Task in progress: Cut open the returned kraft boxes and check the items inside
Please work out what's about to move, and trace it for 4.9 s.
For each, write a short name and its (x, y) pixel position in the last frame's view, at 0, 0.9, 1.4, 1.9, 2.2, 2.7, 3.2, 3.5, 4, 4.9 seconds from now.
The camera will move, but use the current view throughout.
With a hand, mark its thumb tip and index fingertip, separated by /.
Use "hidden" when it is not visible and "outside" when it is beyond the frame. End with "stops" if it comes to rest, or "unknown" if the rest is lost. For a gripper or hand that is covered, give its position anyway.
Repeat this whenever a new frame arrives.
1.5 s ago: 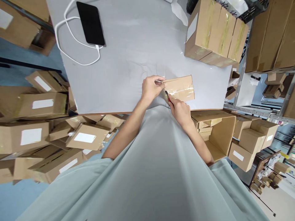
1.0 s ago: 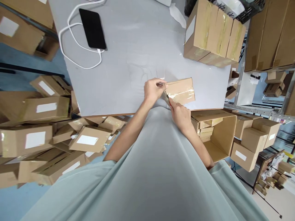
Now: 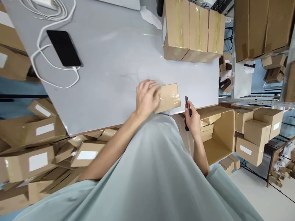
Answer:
small taped kraft box: (167, 98) (160, 95) (160, 95) (162, 96) (161, 96) (161, 95) (163, 97) (162, 96) (148, 102) (154, 95)
red and black utility knife: (187, 112) (179, 100) (178, 98) (181, 104) (179, 99) (176, 97) (181, 106) (185, 108) (173, 97) (179, 93)
left hand: (161, 94)/(163, 87) (173, 106)/(175, 96) (175, 107)/(176, 94) (176, 107)/(177, 96) (176, 107)/(177, 95) (177, 108)/(178, 94) (177, 109)/(178, 96) (175, 108)/(176, 96) (141, 111)/(136, 96) (132, 100)/(135, 99)
right hand: (186, 108)/(188, 101) (179, 103)/(179, 95) (178, 102)/(180, 92) (181, 107)/(182, 99) (179, 102)/(180, 94) (178, 103)/(179, 93) (181, 108)/(183, 102) (183, 111)/(185, 105) (166, 96)/(170, 99) (174, 93)/(176, 94)

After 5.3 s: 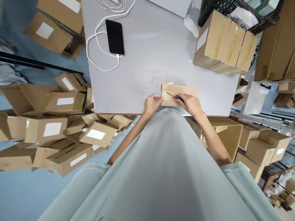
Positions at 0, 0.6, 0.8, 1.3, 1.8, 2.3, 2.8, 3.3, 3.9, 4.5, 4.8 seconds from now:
small taped kraft box: (179, 96) (178, 95) (178, 95) (178, 95) (179, 95) (172, 92) (173, 91) (185, 92) stops
red and black utility knife: (177, 97) (174, 97) (172, 97) (183, 96) (205, 100) (203, 98) (197, 96) (202, 94) (191, 99) (175, 97) (175, 98)
left hand: (164, 98)/(161, 99) (164, 98)/(162, 99) (164, 98)/(162, 99) (162, 96)/(160, 98) (162, 96)/(161, 97) (158, 93)/(154, 95) (153, 92)/(150, 94) (170, 87)/(168, 85) (173, 82)/(173, 79) stops
right hand: (178, 99)/(177, 96) (175, 99)/(175, 98) (176, 98)/(174, 98) (185, 96)/(182, 98) (207, 101)/(203, 100) (199, 97)/(199, 100) (194, 93)/(191, 96) (198, 92)/(197, 98) (190, 101)/(191, 93) (176, 99)/(178, 92) (175, 99)/(176, 93)

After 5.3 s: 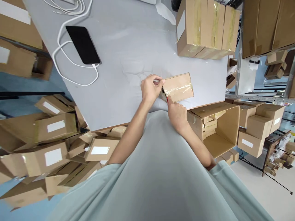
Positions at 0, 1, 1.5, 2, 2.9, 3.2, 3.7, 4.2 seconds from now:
small taped kraft box: (177, 88) (175, 85) (174, 85) (176, 88) (179, 84) (171, 87) (156, 89) (163, 91)
red and black utility knife: (167, 98) (201, 95) (195, 86) (195, 90) (208, 97) (197, 96) (194, 97) (194, 97)
left hand: (164, 82)/(163, 81) (190, 91)/(189, 86) (189, 92)/(188, 87) (190, 98)/(190, 88) (183, 95)/(178, 80) (164, 90)/(153, 82) (136, 90)/(129, 89) (148, 91)/(145, 91)
right hand: (172, 104)/(169, 98) (197, 99)/(196, 90) (191, 94)/(193, 82) (194, 99)/(195, 89) (204, 99)/(205, 97) (195, 99)/(196, 97) (185, 88)/(180, 88) (186, 88)/(179, 89)

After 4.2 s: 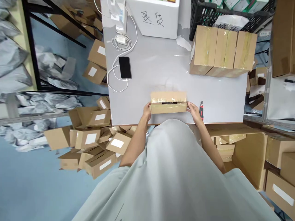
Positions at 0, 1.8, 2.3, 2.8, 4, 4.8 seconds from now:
translucent plastic bag: hidden (167, 105) (167, 105) (167, 105) (173, 103) (160, 103)
flat pink illustrated package: hidden (174, 106) (174, 106) (174, 106) (177, 106) (169, 96)
left hand: (156, 101)/(155, 101) (160, 117)/(158, 114) (160, 111)/(155, 97) (145, 108)/(141, 96) (174, 106)/(171, 104) (160, 103)/(161, 97)
right hand: (188, 102)/(184, 103) (183, 102)/(182, 97) (176, 109)/(181, 99) (185, 108)/(191, 98) (188, 110)/(186, 105) (175, 110)/(177, 99)

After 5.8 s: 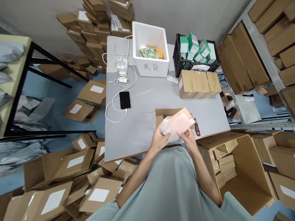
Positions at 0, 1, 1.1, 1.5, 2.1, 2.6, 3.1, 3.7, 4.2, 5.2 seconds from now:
small taped kraft box: (169, 122) (169, 122) (169, 122) (169, 122) (175, 123) (167, 126) (138, 124) (147, 126) stops
translucent plastic bag: (171, 127) (180, 129) (180, 128) (176, 124) (176, 123) (166, 125) (143, 126) (152, 125) stops
flat pink illustrated package: (181, 122) (204, 115) (206, 115) (206, 117) (198, 120) (186, 123) (181, 124) (188, 127) (184, 132) (193, 140)
left hand: (173, 131)/(168, 121) (172, 130)/(169, 126) (170, 128)/(168, 124) (175, 124)/(175, 122) (170, 122)/(166, 115) (149, 131)/(148, 131) (128, 139)/(116, 137) (184, 129)/(182, 129) (180, 130)/(176, 133) (189, 138)/(188, 138)
right hand: (179, 130)/(181, 123) (213, 114)/(209, 115) (216, 114)/(212, 114) (216, 116)/(212, 116) (207, 117)/(204, 117) (192, 119)/(189, 119) (189, 119)/(186, 118) (196, 124)/(193, 122) (191, 132)/(187, 131) (192, 135)/(184, 132)

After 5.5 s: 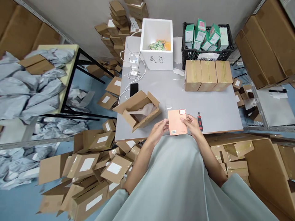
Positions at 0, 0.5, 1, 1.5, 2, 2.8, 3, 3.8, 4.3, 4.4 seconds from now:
flat pink illustrated package: (177, 122) (173, 120) (175, 117) (177, 118) (175, 114) (171, 114) (173, 117) (174, 121) (176, 127) (174, 123)
left hand: (170, 120)/(173, 120) (171, 121)/(168, 120) (177, 125)/(177, 117) (171, 121)/(170, 123) (176, 125)/(177, 123) (168, 120)/(167, 120) (171, 122)/(172, 121) (170, 122)/(169, 120) (168, 126)/(169, 125) (168, 124)/(167, 119)
right hand: (181, 118)/(182, 119) (180, 118)/(183, 115) (178, 119)/(175, 118) (182, 115)/(181, 113) (176, 119)/(175, 120) (180, 118)/(180, 114) (173, 123)/(174, 117) (179, 123)/(178, 121) (181, 125)/(180, 124) (180, 124)/(180, 119)

